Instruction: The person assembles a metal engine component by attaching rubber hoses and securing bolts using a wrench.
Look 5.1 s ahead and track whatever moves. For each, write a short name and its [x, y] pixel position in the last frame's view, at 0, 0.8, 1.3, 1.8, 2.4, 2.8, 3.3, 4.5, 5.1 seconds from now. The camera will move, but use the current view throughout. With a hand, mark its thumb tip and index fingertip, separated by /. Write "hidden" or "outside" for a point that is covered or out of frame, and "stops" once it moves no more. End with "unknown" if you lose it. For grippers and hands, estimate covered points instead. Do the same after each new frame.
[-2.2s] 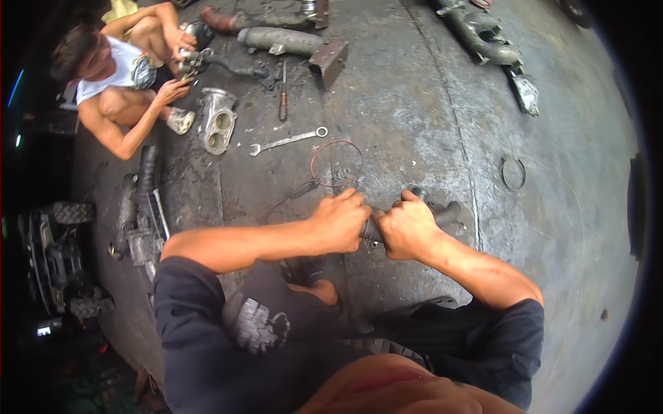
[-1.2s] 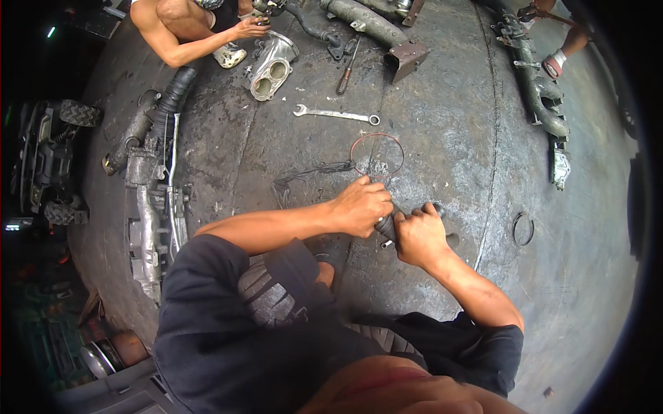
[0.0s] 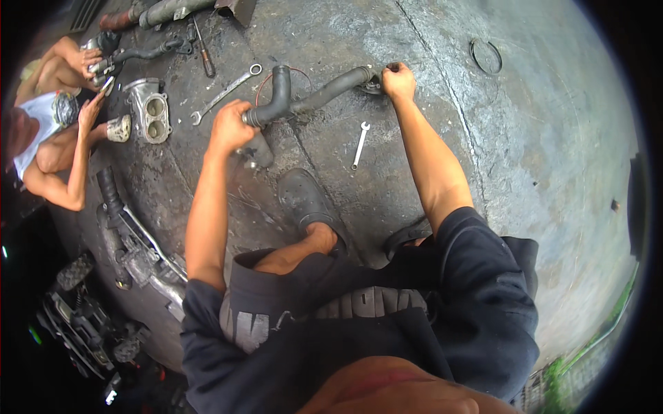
silver metal housing with long flanged hose: [254, 143] [255, 138] [256, 139] [256, 140] [256, 142] [257, 146] [255, 128] [283, 125] [226, 143]
short black rubber elbow hose: [279, 105] [277, 91] [277, 92] [279, 95] [278, 92] [283, 96] [297, 102] [341, 61] [310, 62]
left hand: [254, 125]/[251, 110] [252, 114]/[250, 96] [255, 115]/[251, 98] [255, 116]/[252, 100] [254, 115]/[253, 99] [256, 119]/[252, 102] [267, 133]/[244, 104] [298, 149]/[300, 132] [249, 185]/[241, 144]
right hand: [387, 71]/[391, 69] [369, 76]/[373, 74] [368, 73]/[374, 69] [371, 74]/[386, 78] [372, 79]/[379, 73] [320, 79]/[334, 73] [285, 95]/[290, 93] [323, 51]/[330, 49] [295, 79]/[288, 50]

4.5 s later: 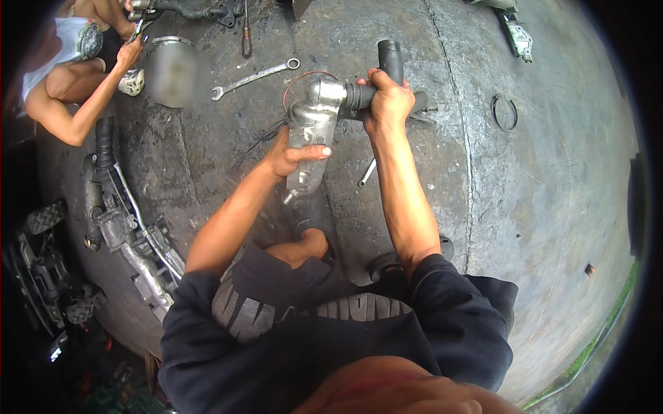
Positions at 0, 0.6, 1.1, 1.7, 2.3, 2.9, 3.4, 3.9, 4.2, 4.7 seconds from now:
silver metal housing with long flanged hose: [312, 126] [261, 127] [273, 181] [291, 155] [328, 119] [303, 148] [286, 151] [274, 152] [261, 149] [239, 146]
short black rubber elbow hose: [385, 83] [368, 77] [396, 197] [403, 186] [423, 115] [397, 164] [357, 121] [399, 83] [423, 62] [416, 132]
left hand: [323, 153]/[325, 138] [275, 176]/[274, 132] [241, 192]/[254, 137] [291, 190]/[289, 145] [352, 161]/[336, 140] [323, 190]/[313, 152] [308, 186]/[298, 156] [286, 176]/[286, 167] [278, 183]/[273, 156] [250, 166]/[253, 146]
right hand: [373, 68]/[378, 68] [366, 89]/[362, 59] [364, 214]/[325, 187] [370, 165]/[364, 155] [388, 87]/[382, 67] [373, 164]/[364, 152] [361, 128]/[346, 107] outside [413, 60]/[422, 53] [374, 104]/[376, 82]

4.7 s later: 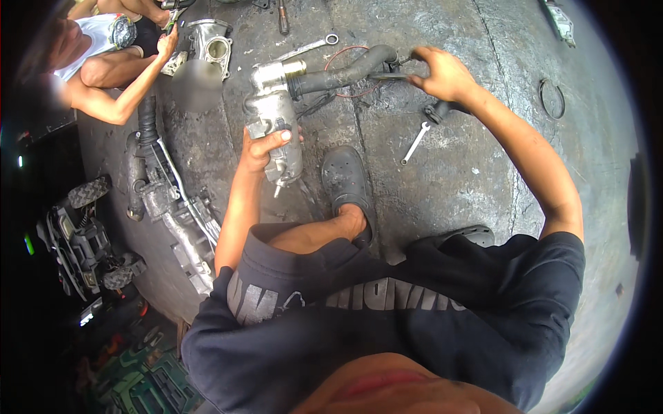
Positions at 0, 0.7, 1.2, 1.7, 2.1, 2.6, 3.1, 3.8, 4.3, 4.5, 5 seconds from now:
silver metal housing with long flanged hose: [273, 118] [283, 126] [305, 144] [310, 190] [291, 147] [289, 107] [292, 104] [324, 92] [336, 53] [341, 45] [315, 42]
small silver combination wrench: [415, 143] [415, 143] [415, 143] [415, 143] [415, 143] [415, 143] [415, 143] [415, 143] [414, 144] [408, 133] [401, 87]
left hand: [283, 137]/[289, 118] [305, 158]/[294, 124] [310, 178]/[304, 134] [281, 194]/[304, 151] [283, 197]/[290, 129] [228, 111]/[239, 78] [312, 108]/[299, 104] [346, 113]/[307, 105] [351, 77]/[309, 64] [352, 66]/[313, 50] [335, 56]/[309, 51]
right hand: [413, 77]/[414, 55] [342, 107]/[326, 80] [378, 134]/[364, 116] [381, 177]/[372, 165] [372, 136]/[372, 124] [372, 129]/[366, 116] [372, 111]/[364, 92] [420, 149]/[413, 146] [434, 154]/[427, 146] [429, 150]/[425, 143] [410, 109]/[401, 109]

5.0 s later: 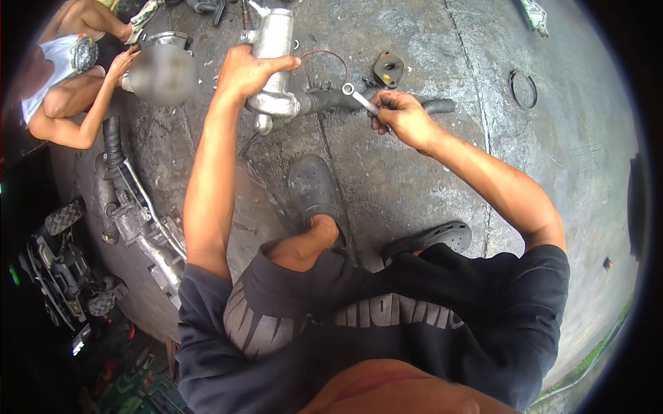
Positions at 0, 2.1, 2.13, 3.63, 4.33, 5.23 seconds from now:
small silver combination wrench: [366, 103] [342, 100] [341, 100] [331, 100] stops
left hand: [296, 65]/[269, 60] [301, 73]/[265, 68] stops
right hand: [376, 115]/[366, 115] [345, 115]/[342, 123] [344, 116]/[340, 123] [327, 123]/[325, 116] [333, 125]/[335, 118] [341, 123]/[340, 114]

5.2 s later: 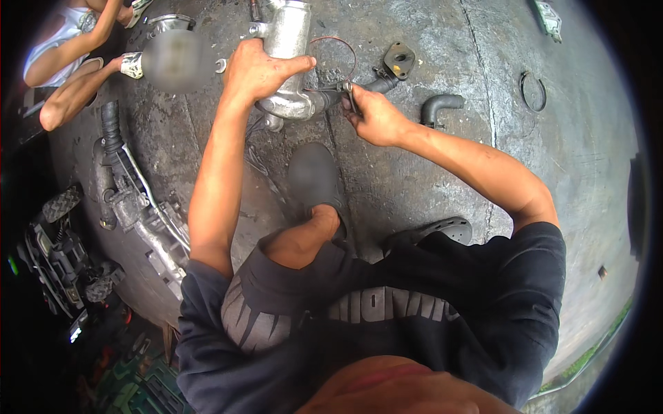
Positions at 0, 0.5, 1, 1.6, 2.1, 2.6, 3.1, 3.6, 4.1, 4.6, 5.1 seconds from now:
silver metal housing with long flanged hose: [287, 46] [303, 42] [321, 42] [323, 39] [331, 37] [327, 31] [320, 32] [325, 41] [339, 46] [346, 44] [322, 34]
small silver combination wrench: [351, 99] [362, 98] [367, 89] [369, 70] [377, 59] [348, 79] [367, 112] [375, 88] [379, 65] [386, 69] [368, 118]
left hand: [311, 64]/[275, 55] [315, 66]/[279, 61] [328, 70]/[293, 52] [332, 69]/[293, 55] [338, 68]/[297, 53] [340, 53]/[299, 40] [334, 57]/[292, 49] [332, 69]/[293, 57] [345, 76]/[305, 60] [354, 73]/[312, 52] [335, 62]/[291, 52]
right hand: [349, 113]/[348, 103] [368, 110]/[363, 95] [381, 86]/[368, 78] [372, 64]/[369, 53] [370, 40]/[368, 33] [359, 88]/[349, 66] [355, 148]/[360, 133] [377, 96]/[389, 80] [373, 41]/[371, 32] [381, 63]/[379, 41] [376, 159]/[359, 144]

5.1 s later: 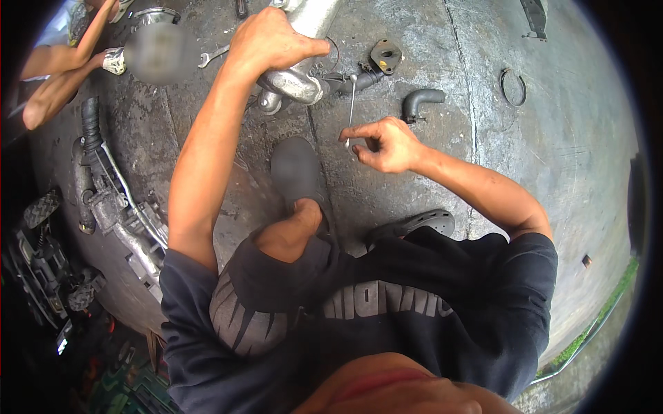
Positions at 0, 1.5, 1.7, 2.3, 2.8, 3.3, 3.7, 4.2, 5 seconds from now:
silver metal housing with long flanged hose: [310, 26] [304, 35] [309, 34] [312, 37] [331, 28] [330, 28] [323, 26] [313, 28] [327, 33]
small silver combination wrench: [351, 110] [359, 111] [363, 101] [368, 97] [373, 88] [375, 59] [364, 96] [363, 103] [370, 62]
left hand: [321, 53]/[277, 43] [318, 54]/[279, 47] [320, 59]/[280, 51] [321, 64]/[284, 54] [336, 65]/[300, 51] [336, 65]/[300, 49] [330, 59]/[294, 46] [326, 59]/[290, 49] [330, 65]/[295, 50]
right hand: [360, 150]/[342, 135] [357, 139]/[353, 131] [365, 134]/[364, 121] [371, 110]/[364, 109] [366, 79]/[361, 85] [374, 53]/[375, 38] [363, 103]/[359, 86] [356, 134]/[364, 114] [381, 46]/[375, 26]

